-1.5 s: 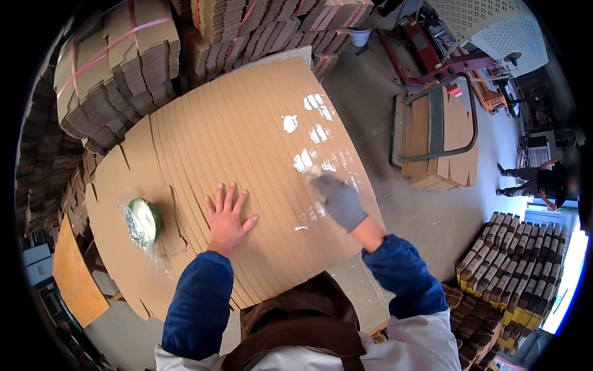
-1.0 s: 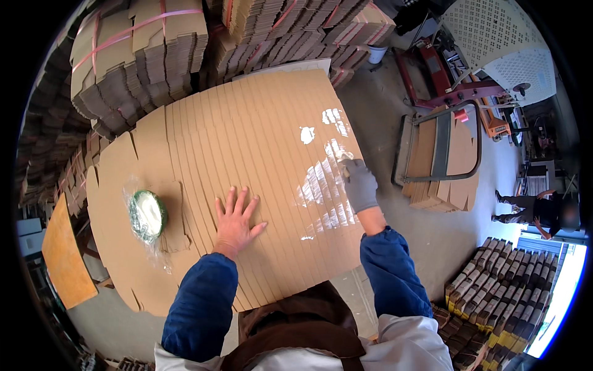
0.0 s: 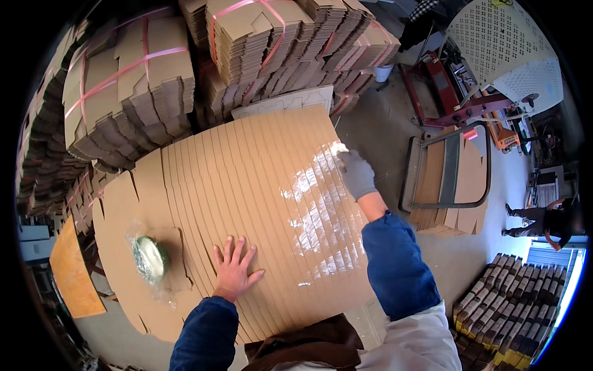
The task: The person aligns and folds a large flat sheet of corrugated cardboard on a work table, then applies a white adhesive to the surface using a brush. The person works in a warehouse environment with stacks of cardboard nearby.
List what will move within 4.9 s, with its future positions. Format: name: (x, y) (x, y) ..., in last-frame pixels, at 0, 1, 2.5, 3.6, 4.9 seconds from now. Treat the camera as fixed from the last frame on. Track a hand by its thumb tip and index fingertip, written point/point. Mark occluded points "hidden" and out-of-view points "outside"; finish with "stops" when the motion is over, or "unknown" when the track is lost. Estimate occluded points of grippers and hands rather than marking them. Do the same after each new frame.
wooden-handled glue brush: (341, 155) (347, 186) (385, 250) (315, 269) (300, 193)
right hand: (346, 163)/(345, 154) (353, 189)/(353, 184) (389, 259)/(390, 251) (334, 274)/(331, 266) (313, 197)/(313, 191)

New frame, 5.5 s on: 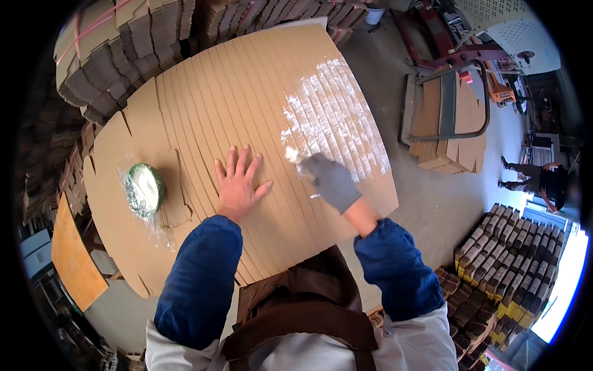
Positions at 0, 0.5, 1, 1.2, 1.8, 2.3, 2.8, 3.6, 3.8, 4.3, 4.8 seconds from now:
wooden-handled glue brush: (296, 159) (341, 180) (346, 187) (335, 194) (353, 186) (366, 183) (387, 173) (363, 165) (373, 150) (380, 119) (307, 75)
right hand: (322, 164)/(317, 151) (345, 206)/(334, 196) (348, 210)/(341, 202) (349, 212)/(341, 204) (365, 207)/(356, 200) (376, 202)/(370, 195) (386, 196)/(380, 188) (370, 189)/(363, 180) (377, 174)/(369, 163) (374, 137)/(371, 127) (316, 88)/(307, 79)

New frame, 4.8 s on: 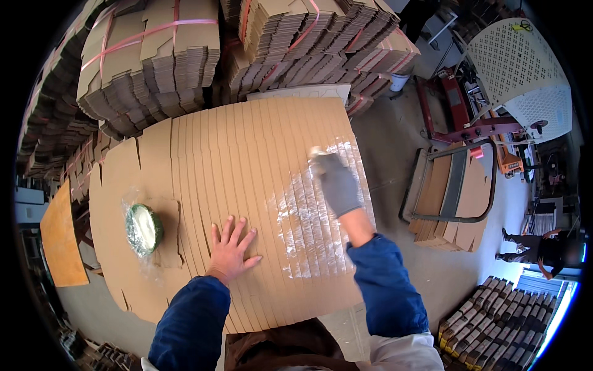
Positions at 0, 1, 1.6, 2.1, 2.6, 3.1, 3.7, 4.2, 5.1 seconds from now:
wooden-handled glue brush: (318, 156) (315, 166) (359, 154) (344, 194) (337, 234) (342, 221) (364, 174) (358, 145) (358, 140)
right hand: (324, 171)/(317, 160) (322, 165)/(325, 162) (347, 162)/(351, 159) (336, 211)/(338, 205) (340, 245)/(342, 239) (344, 236)/(345, 230) (361, 185)/(362, 178) (359, 149)/(360, 145) (362, 140)/(364, 143)

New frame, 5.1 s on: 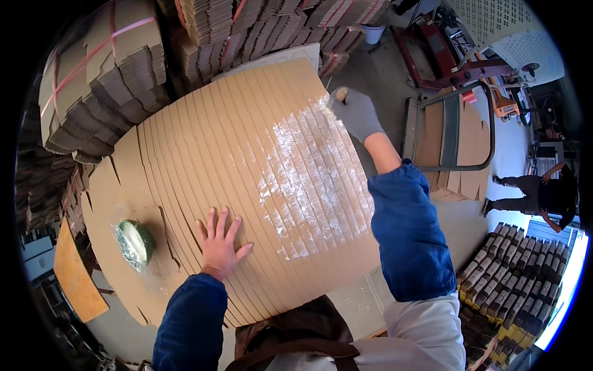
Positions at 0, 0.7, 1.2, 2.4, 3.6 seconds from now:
wooden-handled glue brush: (334, 99) (383, 174) (373, 220) (289, 241) outside
left hand: (251, 246)/(238, 218) (247, 242)/(234, 215) (247, 239)/(235, 212) (233, 263)/(222, 235) (226, 245)/(216, 215)
right hand: (338, 98)/(342, 100) (375, 177)/(377, 173) (380, 225)/(380, 222) (305, 240)/(305, 233) outside

